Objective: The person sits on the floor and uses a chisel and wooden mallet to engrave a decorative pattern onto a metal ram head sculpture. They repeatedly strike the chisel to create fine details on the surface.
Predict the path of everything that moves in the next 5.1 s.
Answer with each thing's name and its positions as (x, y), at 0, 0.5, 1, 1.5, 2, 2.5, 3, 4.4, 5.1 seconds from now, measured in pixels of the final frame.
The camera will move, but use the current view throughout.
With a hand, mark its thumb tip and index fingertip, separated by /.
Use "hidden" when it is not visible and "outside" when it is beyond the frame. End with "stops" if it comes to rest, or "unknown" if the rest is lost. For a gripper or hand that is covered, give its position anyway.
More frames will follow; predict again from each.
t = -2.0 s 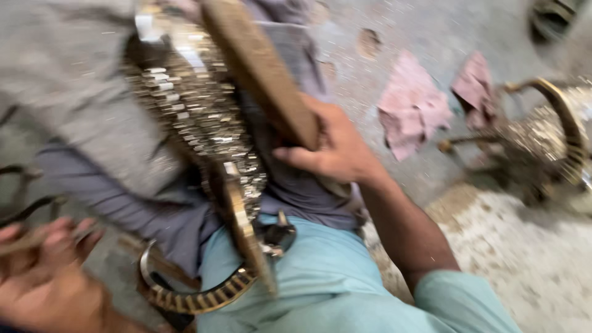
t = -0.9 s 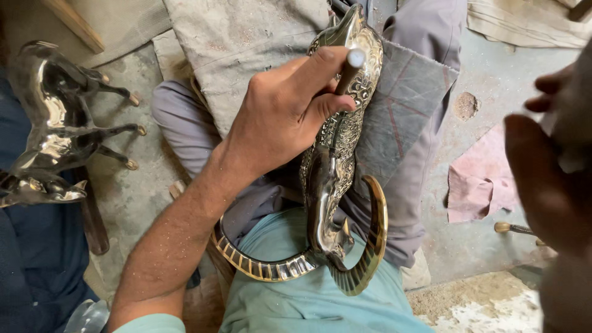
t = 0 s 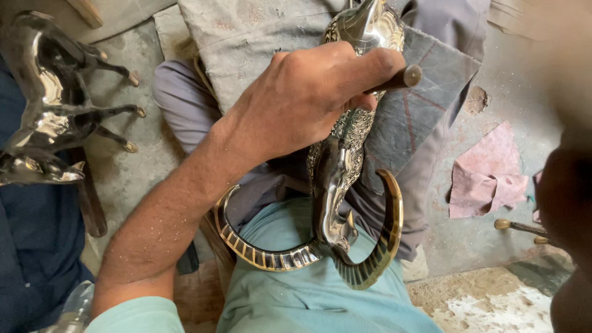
metal chisel: (387, 83) (379, 85) (369, 89) (367, 69) (307, 29) (323, 20) (337, 20) (342, 35) (351, 42)
wooden mallet: (564, 74) outside (511, 124) (543, 66) outside outside outside outside outside
left hand: (372, 96)/(389, 67) (372, 102)/(385, 75) (355, 100)/(387, 68) (377, 88)/(379, 48) (340, 47)/(323, 13) (347, 40)/(331, 5) (351, 35)/(356, 2) (354, 55)/(356, 7) (357, 66)/(362, 28)
right hand: (531, 134)/(546, 92) (551, 143)/(566, 92) (559, 161)/(591, 94) (568, 135)/(589, 90) (534, 158)/(585, 125) (522, 144)/(591, 82) outside outside outside

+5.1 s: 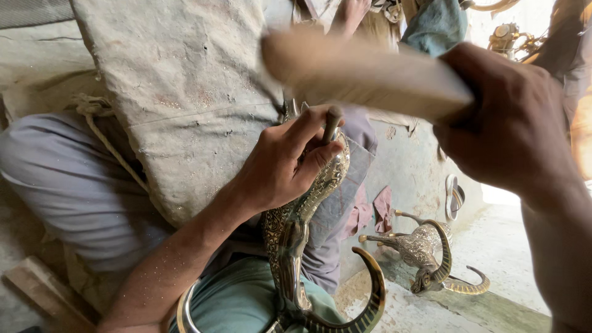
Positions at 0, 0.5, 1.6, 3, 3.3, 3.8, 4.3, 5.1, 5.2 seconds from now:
metal chisel: (330, 129) (328, 128) (331, 139) (322, 143) (318, 144) (313, 157) stops
wooden mallet: (388, 79) (484, 58) (402, 110) (398, 82) (436, 79) (364, 125) (356, 115) (359, 142) (365, 90)
left hand: (339, 149)/(337, 120) (338, 149)/(334, 114) (339, 155)/(337, 130) (332, 158)/(328, 130) (325, 162)/(323, 136) (323, 163)/(319, 137) (325, 169)/(325, 144) (328, 174)/(329, 145) (328, 175)/(329, 149)
right hand: (429, 110)/(434, 88) (442, 120)/(454, 88) (447, 146)/(464, 112) (422, 140)/(439, 92) (438, 131)/(443, 105) (425, 130)/(430, 113) (423, 133)/(429, 108) (429, 137)/(427, 115) (424, 137)/(440, 102)

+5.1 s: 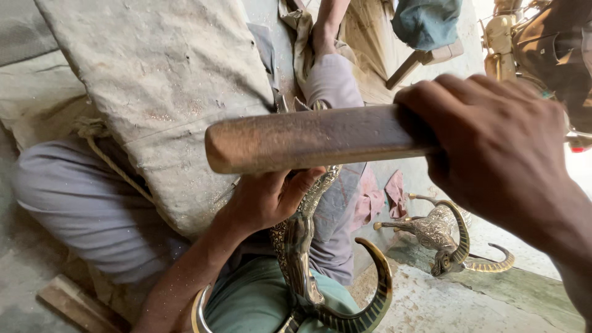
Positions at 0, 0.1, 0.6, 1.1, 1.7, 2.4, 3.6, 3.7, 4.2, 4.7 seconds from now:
metal chisel: (304, 158) (305, 158) (302, 162) (300, 163) (259, 159) (295, 175) (304, 177) (304, 178) (304, 181) (304, 184)
wooden mallet: (347, 136) (346, 83) (395, 68) (390, 78) (442, 116) (481, 111) (487, 100) (400, 155) (396, 157) (410, 150)
left hand: (319, 171)/(317, 141) (319, 172)/(318, 146) (318, 175)/(312, 156) (317, 176)/(314, 154) (280, 169)/(274, 158) (314, 178)/(298, 162) (315, 188)/(304, 172) (314, 188)/(306, 174) stops
right hand: (419, 124)/(414, 101) (411, 126)/(424, 88) (424, 131)/(420, 104) (428, 132)/(425, 104) (438, 180)/(462, 140) (488, 154)/(457, 103) (453, 139)/(447, 111) (451, 144)/(450, 110) (451, 148)/(440, 118) (452, 156)/(442, 130)

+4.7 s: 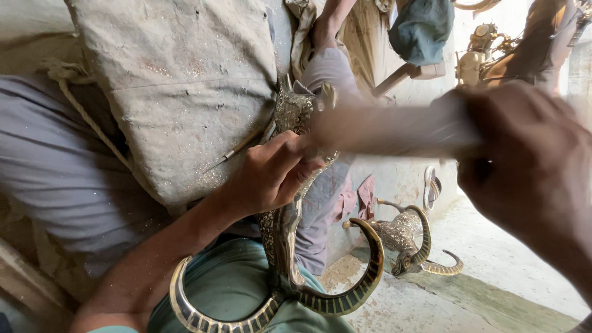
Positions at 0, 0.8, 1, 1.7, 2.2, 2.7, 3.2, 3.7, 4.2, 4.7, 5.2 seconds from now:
metal chisel: (309, 155) hidden hidden hidden hidden hidden hidden (190, 154) (230, 187) (280, 192) (288, 202)
wooden mallet: (421, 130) (427, 156) (424, 165) (419, 183) (409, 180) (394, 184) (381, 202) (368, 167) (366, 169) (389, 147) (395, 157)
left hand: (316, 167)/(314, 142) (313, 175)/(315, 149) (308, 176)/(312, 146) (304, 176)/(307, 155) (300, 176)/(310, 157) (304, 183)/(306, 162) (306, 188)/(307, 168) (216, 160)/(196, 143) (247, 199)/(229, 171) (299, 201)/(288, 177) (307, 203)/(301, 187)
right hand: (459, 139)/(457, 109) (449, 137)/(472, 106) (435, 152)/(465, 124) (445, 178)/(458, 158) (431, 171)/(454, 152) (433, 165)/(444, 144) (428, 184)/(435, 162) (391, 182)/(397, 162) (339, 191)/(342, 185) (376, 201)/(391, 155) (432, 180)/(426, 136)

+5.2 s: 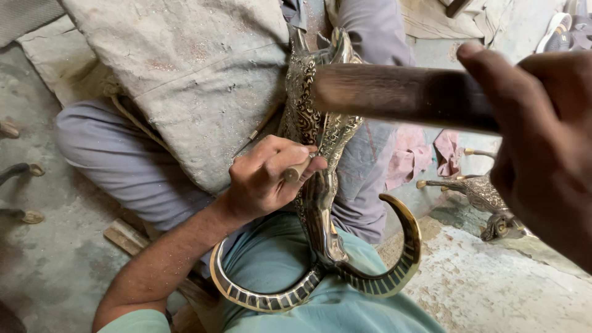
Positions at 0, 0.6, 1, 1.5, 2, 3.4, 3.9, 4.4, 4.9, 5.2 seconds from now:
metal chisel: (296, 169) (298, 166) (299, 163) (301, 163) (289, 169) hidden (252, 141) (354, 160) (329, 158) (329, 159)
wooden mallet: (430, 97) (403, 144) (420, 128) (437, 126) (432, 112) (409, 176) (428, 162) (446, 151) (431, 164) (427, 171)
left hand: (324, 167)/(303, 152) (305, 167)/(294, 145) (307, 169)/(300, 147) (307, 168)/(299, 152) (305, 175)/(300, 154) (305, 184)/(296, 163) (283, 150)/(267, 127) (350, 174)/(364, 153) (333, 173)/(336, 152) (326, 174)/(331, 152)
right hand: (495, 122)/(473, 58) (501, 158)/(453, 91) (480, 127)/(446, 87) (478, 118)/(453, 80) (500, 119)/(482, 75) (439, 168)/(461, 98) (481, 155)/(501, 120) (426, 182)/(448, 161) (454, 173)/(465, 154) (457, 182)/(466, 161)

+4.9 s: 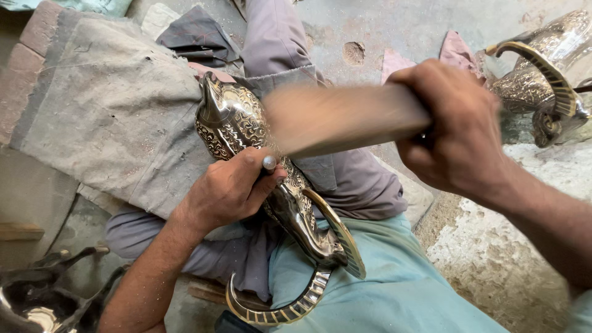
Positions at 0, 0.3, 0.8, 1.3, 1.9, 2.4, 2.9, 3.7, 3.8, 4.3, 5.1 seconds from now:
metal chisel: (268, 166) (268, 168) (268, 170) (267, 172) (250, 172) (171, 126) (159, 120) (175, 117) (183, 118) (175, 117) (184, 138)
wooden mallet: (365, 117) (362, 127) (377, 114) (396, 85) (371, 133) outside outside outside (204, 37) outside (166, 37)
left hand: (282, 175)/(269, 159) (280, 178)/(268, 160) (279, 179)/(269, 157) (277, 180)/(268, 162) (254, 170)/(238, 160) (185, 119)/(163, 106) (176, 123)/(168, 113) (190, 122)/(176, 111) (196, 118)/(186, 117) (191, 124)/(175, 110) (200, 138)/(190, 126)
right hand: (400, 109)/(393, 85) (406, 118)/(394, 94) (400, 101)/(390, 89) (400, 113)/(394, 86) (398, 124)/(386, 102) (365, 70)/outside outside outside outside outside (289, 20)/outside

